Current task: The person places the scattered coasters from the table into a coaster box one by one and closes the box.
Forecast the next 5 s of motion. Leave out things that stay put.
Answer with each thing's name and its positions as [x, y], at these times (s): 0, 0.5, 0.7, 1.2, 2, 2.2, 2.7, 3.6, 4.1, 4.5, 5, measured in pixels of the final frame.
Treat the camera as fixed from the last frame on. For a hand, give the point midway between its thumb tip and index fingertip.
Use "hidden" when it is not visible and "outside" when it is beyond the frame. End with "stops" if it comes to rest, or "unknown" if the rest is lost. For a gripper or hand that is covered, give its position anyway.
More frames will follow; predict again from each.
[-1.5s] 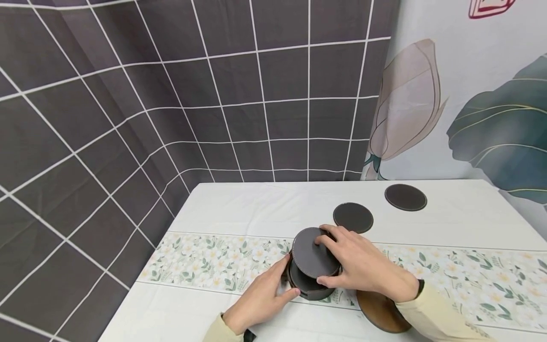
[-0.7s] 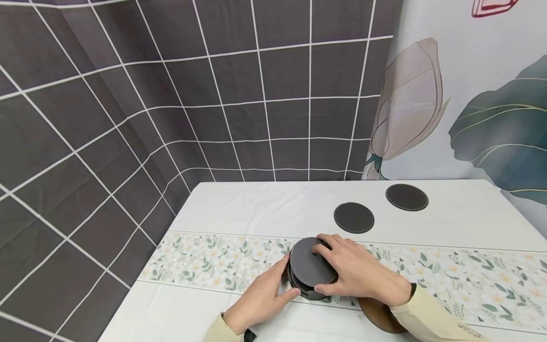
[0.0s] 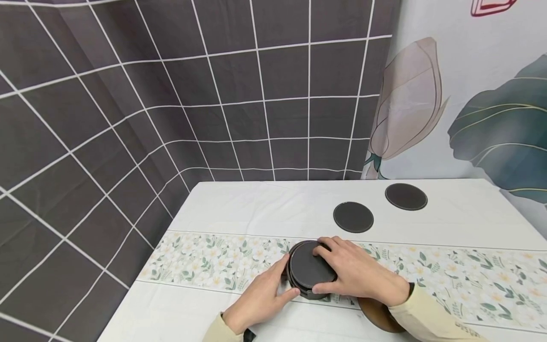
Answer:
right hand: [315, 273] [316, 275] [316, 276] [316, 276] [342, 231] [354, 223] [375, 211] [401, 196] [409, 195] stops

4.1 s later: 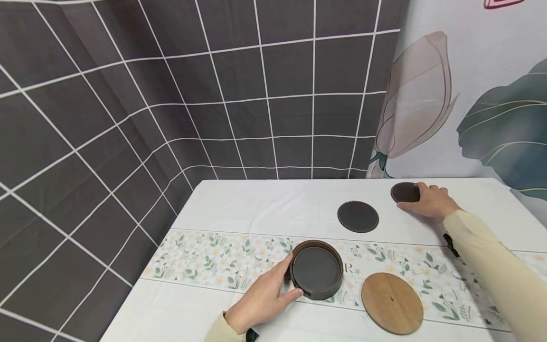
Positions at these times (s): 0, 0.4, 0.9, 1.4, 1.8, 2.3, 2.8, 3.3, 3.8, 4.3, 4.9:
dark round coaster: [410, 194] [410, 195] [410, 195] [403, 195] [398, 196] [390, 196] [377, 200] [367, 206] [361, 216] [351, 224] [337, 238]
right hand: [416, 195] [418, 196] [418, 199] [407, 198] [402, 199] [393, 200] [380, 205] [372, 211] [364, 221] [353, 228] [340, 244]

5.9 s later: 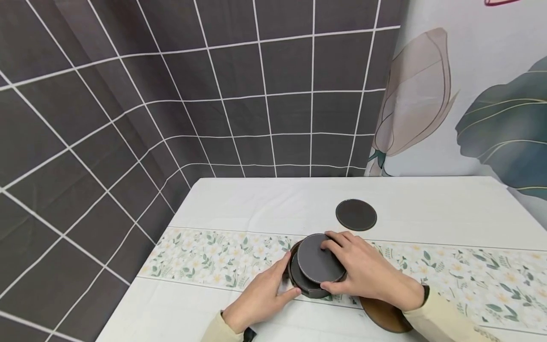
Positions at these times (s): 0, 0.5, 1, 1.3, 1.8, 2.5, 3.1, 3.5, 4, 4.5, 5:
dark round coaster: [322, 258] [321, 263] [317, 265] stops
right hand: [324, 266] [324, 273] [322, 275] [322, 278] [325, 284] [328, 275] [349, 221] [356, 211] [363, 219] [360, 223] [358, 222]

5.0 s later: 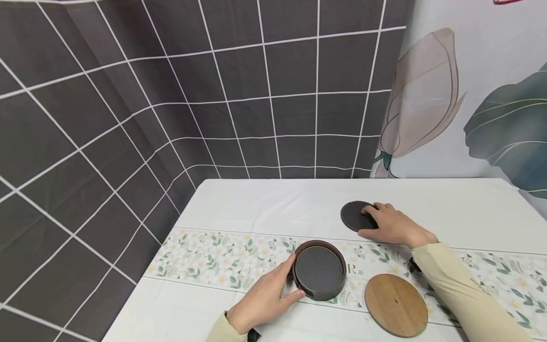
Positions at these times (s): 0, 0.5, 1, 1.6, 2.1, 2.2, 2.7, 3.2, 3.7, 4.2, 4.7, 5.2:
dark round coaster: [362, 217] [362, 218] [362, 218] [362, 216] [361, 210] [361, 210] [358, 212] [357, 222] [352, 227] [348, 233] [343, 241] [334, 249]
right hand: [364, 224] [367, 224] [364, 221] [365, 221] [365, 215] [365, 215] [362, 218] [361, 229] [357, 233] [353, 239] [347, 246] [340, 256]

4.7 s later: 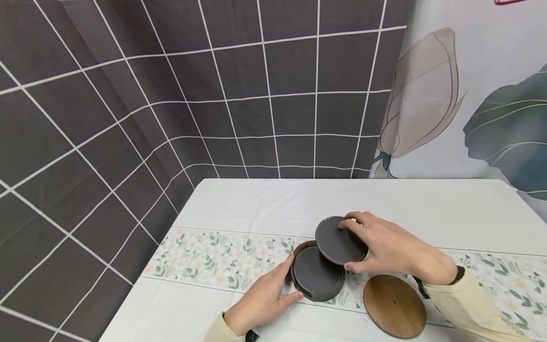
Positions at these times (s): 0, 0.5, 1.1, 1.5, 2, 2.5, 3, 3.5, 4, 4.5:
dark round coaster: [342, 241] [333, 250] [322, 262] [319, 266] stops
right hand: [346, 246] [339, 257] [327, 269] [323, 273] [322, 274] [323, 277] [323, 277] [339, 272] [361, 281] [371, 296]

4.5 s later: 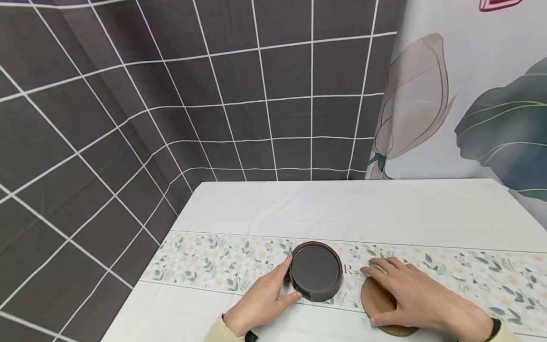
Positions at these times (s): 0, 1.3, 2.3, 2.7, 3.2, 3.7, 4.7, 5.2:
round wooden box lid: [385, 304] [386, 303] [373, 275] [365, 265] [353, 262] [342, 261] [324, 258] [319, 259]
right hand: [368, 294] [372, 306] [370, 278] [371, 274] [359, 272] [351, 274] [323, 270] [319, 275]

